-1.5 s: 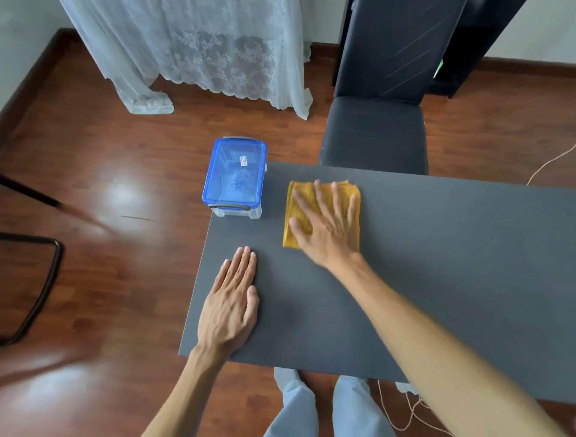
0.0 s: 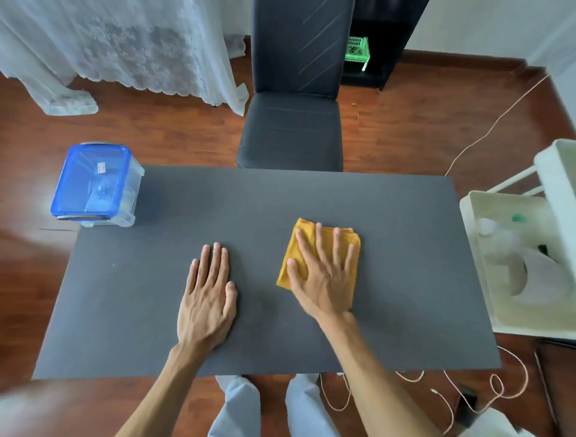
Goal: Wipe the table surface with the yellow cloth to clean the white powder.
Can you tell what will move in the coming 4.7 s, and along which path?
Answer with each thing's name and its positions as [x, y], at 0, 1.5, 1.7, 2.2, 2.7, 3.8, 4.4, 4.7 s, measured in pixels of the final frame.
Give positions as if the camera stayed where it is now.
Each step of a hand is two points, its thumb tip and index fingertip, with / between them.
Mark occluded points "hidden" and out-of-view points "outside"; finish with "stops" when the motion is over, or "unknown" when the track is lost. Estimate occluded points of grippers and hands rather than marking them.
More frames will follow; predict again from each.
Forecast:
yellow cloth: [320, 260] [413, 202] [342, 234] [311, 207] [284, 201] [216, 252] [139, 301] [234, 247]
left hand: [227, 281]/[220, 250] [296, 233]/[289, 208] [292, 229]/[284, 207] [259, 229]/[251, 206] [197, 250]/[193, 223] [105, 300]/[112, 268] [81, 309]/[83, 279] [105, 303]/[102, 273]
right hand: [292, 262]/[301, 233] [392, 205]/[396, 186] [328, 246]/[320, 221] [295, 214]/[291, 189] [261, 210]/[262, 183] [188, 267]/[199, 231] [118, 323]/[109, 288] [208, 260]/[219, 225]

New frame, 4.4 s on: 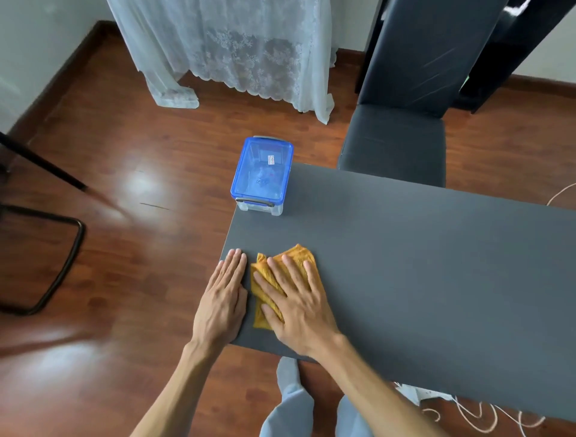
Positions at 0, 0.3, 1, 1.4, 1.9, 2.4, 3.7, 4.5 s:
yellow cloth: [284, 287] [374, 252] [378, 313] [494, 269] [476, 344] [472, 347] [300, 340] [253, 298]
left hand: [241, 284]/[239, 257] [259, 282]/[254, 254] [321, 285]/[311, 254] [382, 289]/[372, 258] [420, 310]/[414, 288] [457, 389]/[440, 373] [250, 319]/[250, 327] [228, 244]/[229, 247]
right hand: [266, 303]/[260, 269] [348, 260]/[359, 228] [362, 332]/[356, 297] [465, 275]/[469, 248] [467, 371]/[460, 329] [503, 421]/[497, 383] [354, 355]/[348, 352] [290, 263]/[289, 262]

